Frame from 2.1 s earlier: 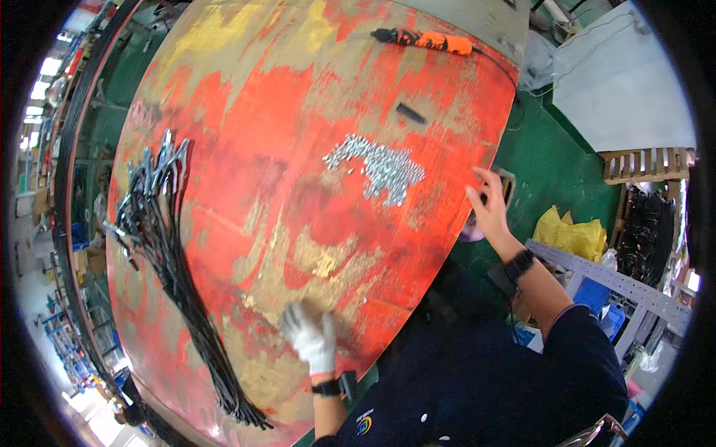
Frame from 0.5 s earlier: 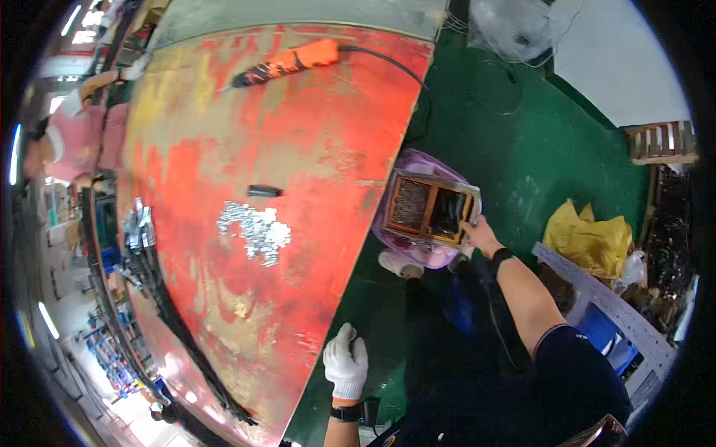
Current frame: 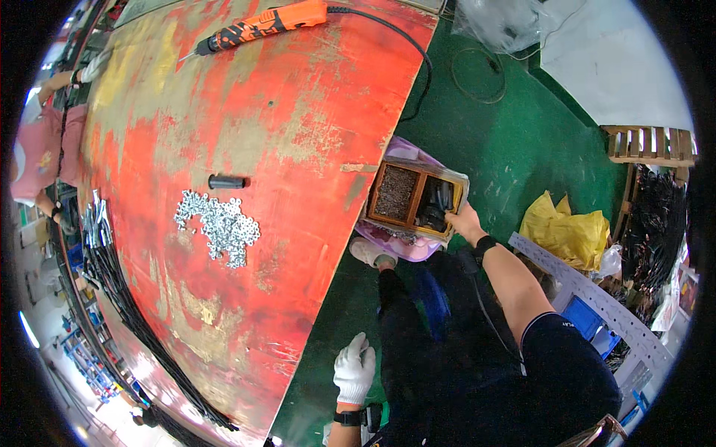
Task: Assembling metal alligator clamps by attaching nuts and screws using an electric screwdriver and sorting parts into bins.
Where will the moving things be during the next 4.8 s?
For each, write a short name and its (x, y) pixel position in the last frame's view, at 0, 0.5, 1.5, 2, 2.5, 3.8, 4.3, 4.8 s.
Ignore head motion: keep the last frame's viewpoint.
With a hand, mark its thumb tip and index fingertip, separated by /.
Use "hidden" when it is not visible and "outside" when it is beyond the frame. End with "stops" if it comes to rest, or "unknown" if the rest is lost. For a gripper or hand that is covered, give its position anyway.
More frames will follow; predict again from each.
yellow two-compartment parts tray: (417, 199) (445, 248) (385, 305) (375, 309) (388, 303) (373, 296) (376, 301) (377, 303)
pile of silver nuts: (232, 231) (232, 231) (232, 231) (232, 231) (232, 231) (239, 254) (224, 267) (229, 286)
left hand: (369, 350)/(361, 337) (424, 288)/(417, 272) (386, 317)/(385, 305) (377, 330)/(380, 319) (389, 326)/(393, 318) (375, 308)/(374, 298) (373, 308)/(370, 297) (385, 316)/(373, 305)
right hand: (446, 216)/(457, 202) (491, 260)/(494, 233) (241, 188)/(232, 169) (233, 188)/(224, 177) (227, 205)/(214, 195) (286, 270)/(236, 214) (252, 283)/(204, 246) (253, 287)/(236, 287)

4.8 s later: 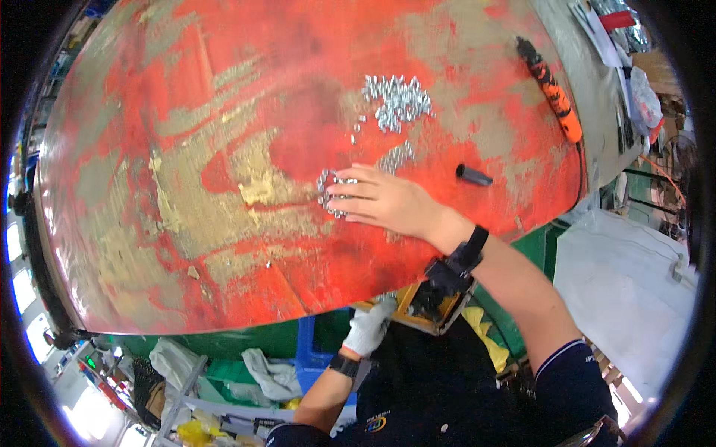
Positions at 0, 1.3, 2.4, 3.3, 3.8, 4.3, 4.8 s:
yellow two-compartment parts tray: (412, 304) (408, 310) (407, 319) (408, 317) (400, 324) (398, 319) (401, 326)
pile of silver nuts: (335, 193) (386, 278) (380, 289) (387, 294) (365, 306) (376, 302) hidden
left hand: (391, 315)/(395, 300) (371, 302)/(375, 290) (368, 313)/(373, 308) (369, 316)/(376, 308) (364, 319)/(366, 307) (369, 316)/(372, 300) (363, 317)/(366, 300)
right hand: (351, 215)/(335, 199) (414, 276)/(399, 261) (380, 308)/(359, 257) (315, 243)/(302, 177) (390, 331)/(342, 295) (400, 324)/(381, 278) (374, 328)/(342, 316)

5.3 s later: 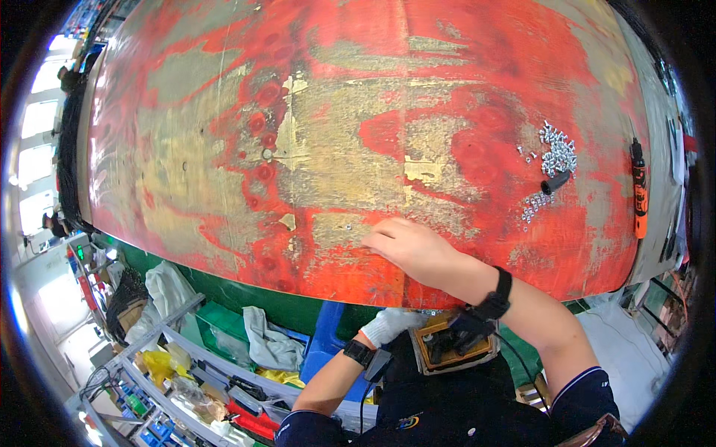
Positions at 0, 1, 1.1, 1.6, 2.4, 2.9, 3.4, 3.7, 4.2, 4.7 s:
yellow two-compartment parts tray: (451, 333) (445, 336) (449, 336) (469, 332) (498, 368) (468, 354) (456, 321) (453, 323) (448, 328) (449, 329)
black plastic sleeve: (555, 181) (555, 181) (555, 181) (555, 181) (555, 181) (555, 181) (575, 132) (563, 120) (525, 208) (514, 135)
pile of silver screws: (557, 151) (557, 151) (557, 151) (557, 151) (557, 151) (557, 151) (557, 151) (557, 151) (522, 224) (521, 223)
left hand: (421, 320)/(428, 310) (404, 338)/(423, 334) (429, 337)/(438, 325) (442, 343)/(445, 333) (451, 373)/(458, 325) (452, 350)/(466, 322) (438, 321)/(437, 311) (433, 317)/(432, 309) (429, 316)/(434, 302) (429, 325)/(434, 311)
right hand: (383, 253)/(373, 245) (457, 339)/(458, 335) (463, 337)/(459, 330) (496, 360)/(512, 335) (530, 364)/(525, 325) (548, 255)/(547, 237) (570, 144)/(571, 131) (566, 126)/(567, 120) (529, 209)/(531, 195) (518, 144)/(515, 133)

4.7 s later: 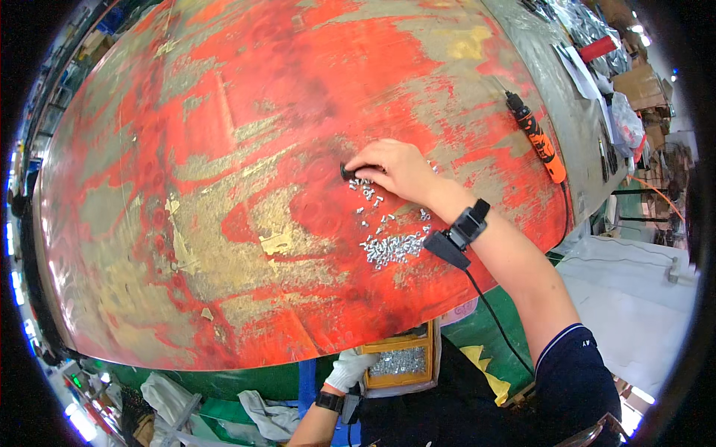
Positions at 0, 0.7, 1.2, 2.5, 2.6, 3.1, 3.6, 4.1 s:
black plastic sleeve: (350, 171) (384, 240) (420, 178) (429, 270) (418, 301) (409, 145) (371, 241) (375, 323)
pile of silver screws: (389, 247) (392, 284) (393, 278) (382, 286) (382, 286) (382, 286) (382, 281) (377, 331)
right hand: (360, 176)/(354, 166) (406, 242)/(392, 236) (431, 186)/(425, 173) (436, 278)/(432, 267) (429, 310)/(423, 299) (419, 156)/(414, 143) (388, 246)/(379, 234) (396, 323)/(383, 315)

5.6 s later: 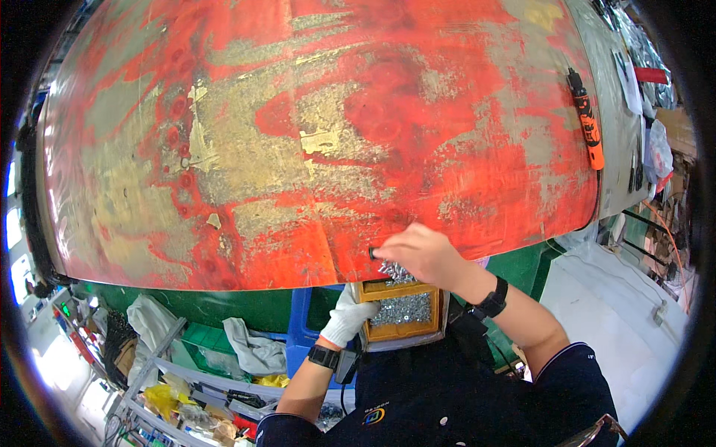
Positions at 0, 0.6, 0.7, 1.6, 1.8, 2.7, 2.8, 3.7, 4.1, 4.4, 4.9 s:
yellow two-compartment parts tray: (402, 305) (403, 301) (403, 301) (402, 302) (388, 324) (357, 394) (359, 395) (377, 411) (423, 387) (432, 382) (408, 384)
black plastic sleeve: (375, 254) (393, 249) (392, 257) (413, 296) hidden hidden hidden hidden hidden hidden hidden
left hand: (379, 305)/(374, 276) (381, 306)/(375, 276) (382, 306)/(376, 276) (385, 320)/(383, 293) (381, 351)/(376, 327) (375, 401)/(371, 394) (377, 402)/(372, 395) (392, 416)/(390, 409) (437, 392)/(435, 382) (439, 388)/(439, 377) (412, 388)/(412, 378)
right hand: (395, 261)/(378, 252) (416, 244)/(404, 235) (416, 256)/(403, 247) (438, 307)/(427, 304) (474, 315)/(469, 313) (429, 337)/(420, 337) (424, 330)/(417, 327) (260, 339)/(254, 328) (294, 399)/(277, 372) (286, 398)/(278, 379) (268, 381)/(272, 380)

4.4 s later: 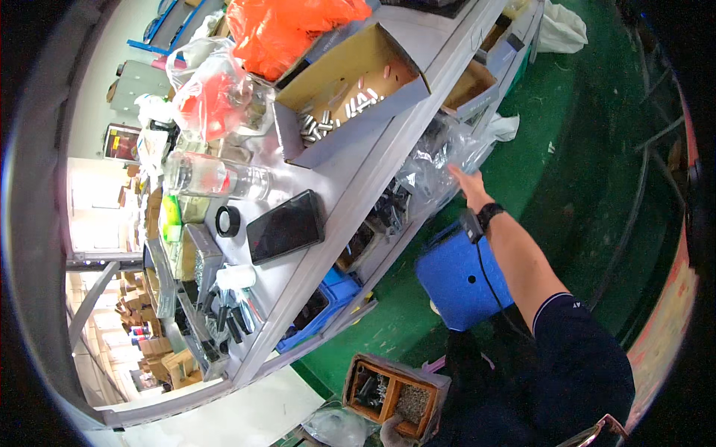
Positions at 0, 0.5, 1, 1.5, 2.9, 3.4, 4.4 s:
yellow two-compartment parts tray: (394, 397) (404, 374) (405, 358) (397, 353) (479, 294) (450, 355) (477, 344)
clear plastic bag of dark parts: (442, 160) (457, 160) (428, 148) (562, 209) (599, 201) (601, 221) (623, 240)
left hand: (398, 416)/(401, 408) (407, 388)/(410, 382) (403, 379)/(407, 372) (390, 379)/(395, 373) (486, 326)/(478, 310) (455, 356)/(469, 347) (481, 331)/(489, 327)
right hand: (448, 167)/(468, 168) (485, 166)/(480, 170) (447, 148)/(443, 151) (564, 177)/(550, 165) (620, 222)/(615, 221) (608, 220)/(607, 221) (628, 247)/(627, 248)

